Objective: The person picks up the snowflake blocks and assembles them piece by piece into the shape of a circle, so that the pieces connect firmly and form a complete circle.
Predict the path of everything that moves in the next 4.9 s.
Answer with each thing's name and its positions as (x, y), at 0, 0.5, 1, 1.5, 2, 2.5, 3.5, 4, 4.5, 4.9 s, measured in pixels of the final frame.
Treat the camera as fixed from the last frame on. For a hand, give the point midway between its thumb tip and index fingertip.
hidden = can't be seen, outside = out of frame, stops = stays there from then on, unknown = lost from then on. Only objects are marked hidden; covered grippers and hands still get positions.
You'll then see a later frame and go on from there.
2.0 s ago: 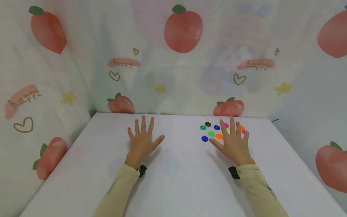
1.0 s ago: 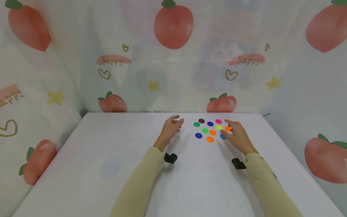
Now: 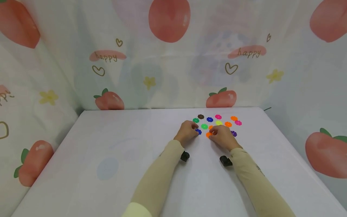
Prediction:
dark blue snowflake block: (198, 131) (198, 131) (188, 129) (173, 126) (165, 128) (165, 132) (169, 135) (169, 134) (168, 132) (166, 131)
orange snowflake block: (209, 135) (210, 135) (206, 132) (198, 129) (191, 127) (181, 129) (175, 134) (175, 134) (173, 132) (171, 129)
left hand: (205, 130) (203, 130) (193, 127) (178, 124) (170, 125) (171, 131) (176, 136) (176, 136) (175, 133) (173, 132)
right hand: (215, 135) (218, 133) (214, 129) (205, 126) (199, 125) (189, 126) (184, 132) (182, 132) (182, 130) (189, 122)

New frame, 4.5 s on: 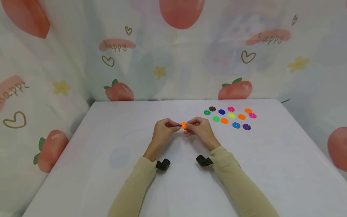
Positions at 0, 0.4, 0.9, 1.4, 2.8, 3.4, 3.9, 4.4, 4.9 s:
dark blue snowflake block: (178, 125) (176, 124) stops
orange snowflake block: (183, 125) (182, 123) (180, 122) (179, 123) (178, 121) stops
purple snowflake block: (247, 127) (247, 127) (247, 127) (247, 127) (245, 127) (228, 122) (215, 121) (202, 122) (194, 122)
left hand: (186, 127) (183, 125) (181, 124) (181, 124) (179, 123) (180, 125) (181, 125) stops
right hand: (193, 123) (200, 116) (218, 108) (235, 109) (252, 125) (234, 121) (221, 121) (208, 122) (200, 122)

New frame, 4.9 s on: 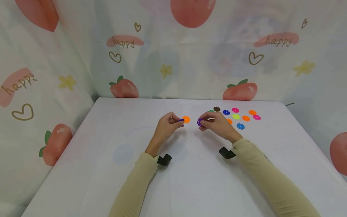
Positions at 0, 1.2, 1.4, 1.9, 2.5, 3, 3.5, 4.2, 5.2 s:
dark blue snowflake block: (181, 121) (183, 122) (183, 122) (180, 127) (179, 131) (178, 132) (177, 132) (176, 133) (177, 136)
orange snowflake block: (186, 119) (189, 122) (189, 122) (184, 124) (184, 127) (184, 128) (182, 128) (181, 129) (181, 131)
purple snowflake block: (200, 122) (195, 123) (195, 121) (190, 122) (189, 124) (188, 125) (187, 125) (186, 126) (184, 127)
right hand: (205, 122) (199, 125) (198, 124) (195, 125) (194, 127) (193, 128) (200, 118) (229, 114) (246, 125)

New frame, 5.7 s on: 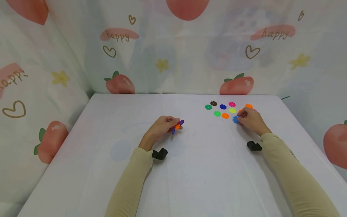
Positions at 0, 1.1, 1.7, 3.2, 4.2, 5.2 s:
orange snowflake block: (177, 127) (179, 128) (180, 129) (182, 132) stops
purple snowflake block: (181, 122) (183, 123) (184, 124) (186, 128) stops
light blue snowflake block: (236, 119) (217, 121) (203, 122) (192, 131) (191, 129) (190, 126)
left hand: (186, 122) (188, 123) (189, 123) (192, 128) (193, 129) (191, 126)
right hand: (243, 117) (223, 118) (209, 120) (196, 126) (197, 127) (196, 123)

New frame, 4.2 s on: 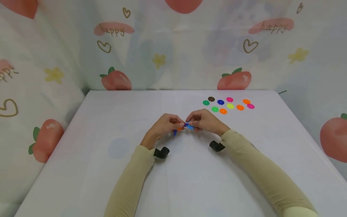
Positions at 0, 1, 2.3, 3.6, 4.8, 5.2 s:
dark blue snowflake block: (175, 133) (176, 132) (173, 137) (175, 139) stops
orange snowflake block: (180, 129) (179, 128) (173, 131) (173, 133) stops
purple snowflake block: (185, 124) (183, 123) (177, 126) (177, 127) stops
light blue snowflake block: (189, 126) (188, 122) (182, 123) (181, 124) stops
dark green snowflake block: (206, 102) (206, 102) hidden (207, 103) (198, 110) (193, 114)
right hand: (194, 123) (194, 120) (204, 99) (213, 103) (203, 110) (199, 114)

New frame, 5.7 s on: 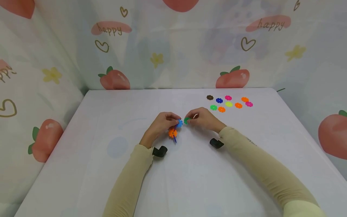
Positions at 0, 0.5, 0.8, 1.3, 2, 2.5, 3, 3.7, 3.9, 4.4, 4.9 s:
dark blue snowflake block: (175, 140) (176, 140) (176, 140) (177, 140) (178, 143) (178, 145) stops
orange snowflake block: (173, 133) (173, 133) (174, 134) (174, 134) (174, 136) (174, 139) stops
purple snowflake block: (176, 127) (176, 127) (176, 128) (176, 128) (175, 130) (174, 133) stops
dark green snowflake block: (187, 121) (185, 122) (184, 123) (184, 123) (181, 124) stops
right hand: (193, 120) (191, 124) (191, 123) (190, 123) (188, 124) (192, 115) (208, 102) (220, 107) (219, 108) (220, 107) (215, 107)

